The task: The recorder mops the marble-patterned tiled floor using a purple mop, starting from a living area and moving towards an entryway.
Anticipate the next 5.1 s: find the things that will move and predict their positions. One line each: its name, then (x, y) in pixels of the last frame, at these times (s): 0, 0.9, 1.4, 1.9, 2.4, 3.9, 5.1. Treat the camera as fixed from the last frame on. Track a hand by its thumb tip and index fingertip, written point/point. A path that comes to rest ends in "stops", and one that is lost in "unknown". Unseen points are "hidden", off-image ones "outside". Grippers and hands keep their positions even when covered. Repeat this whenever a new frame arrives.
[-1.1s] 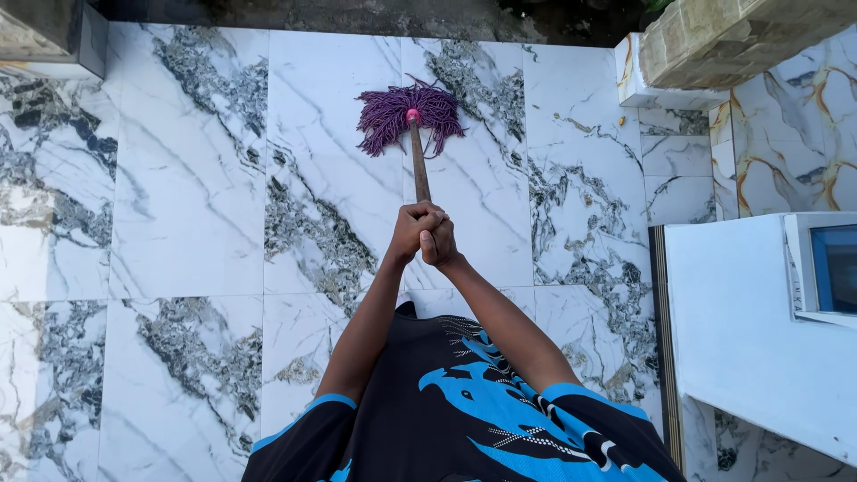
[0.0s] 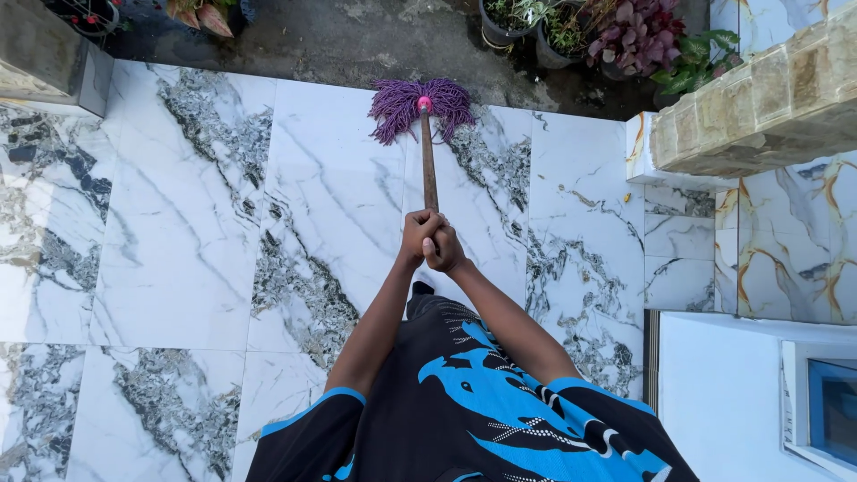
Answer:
purple string mop with wooden handle: (426, 130) (427, 294) (493, 396) outside outside (570, 331) (581, 165)
left hand: (441, 216)/(444, 225) (440, 360)/(443, 372) (513, 458)/(511, 471) outside outside (565, 405)/(560, 413) (575, 244)/(570, 251)
right hand: (422, 239)/(424, 235) (421, 391)/(426, 385) outside/(499, 481) outside outside (555, 447)/(550, 424) (565, 270)/(559, 259)

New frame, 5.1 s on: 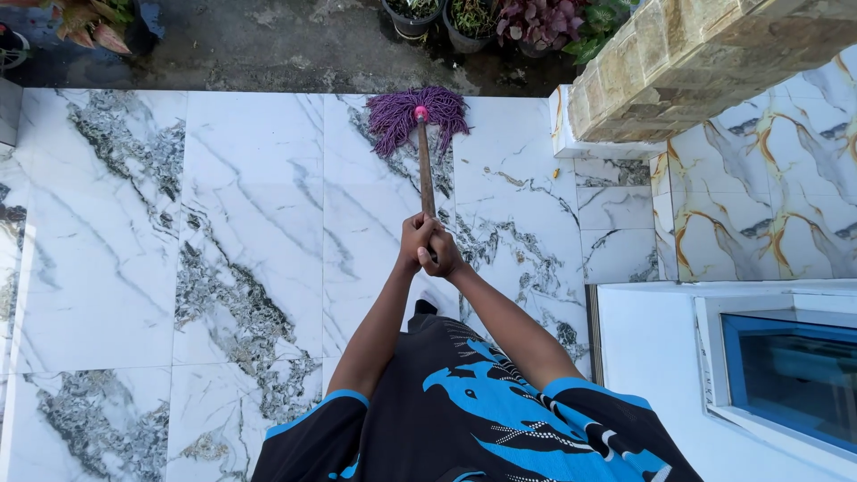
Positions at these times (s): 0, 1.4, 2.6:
purple string mop with wooden handle: (423, 137) (487, 389) (556, 417)
left hand: (436, 220)/(432, 228) (502, 444)/(494, 457) outside
right hand: (419, 248)/(419, 237) outside/(483, 469) outside

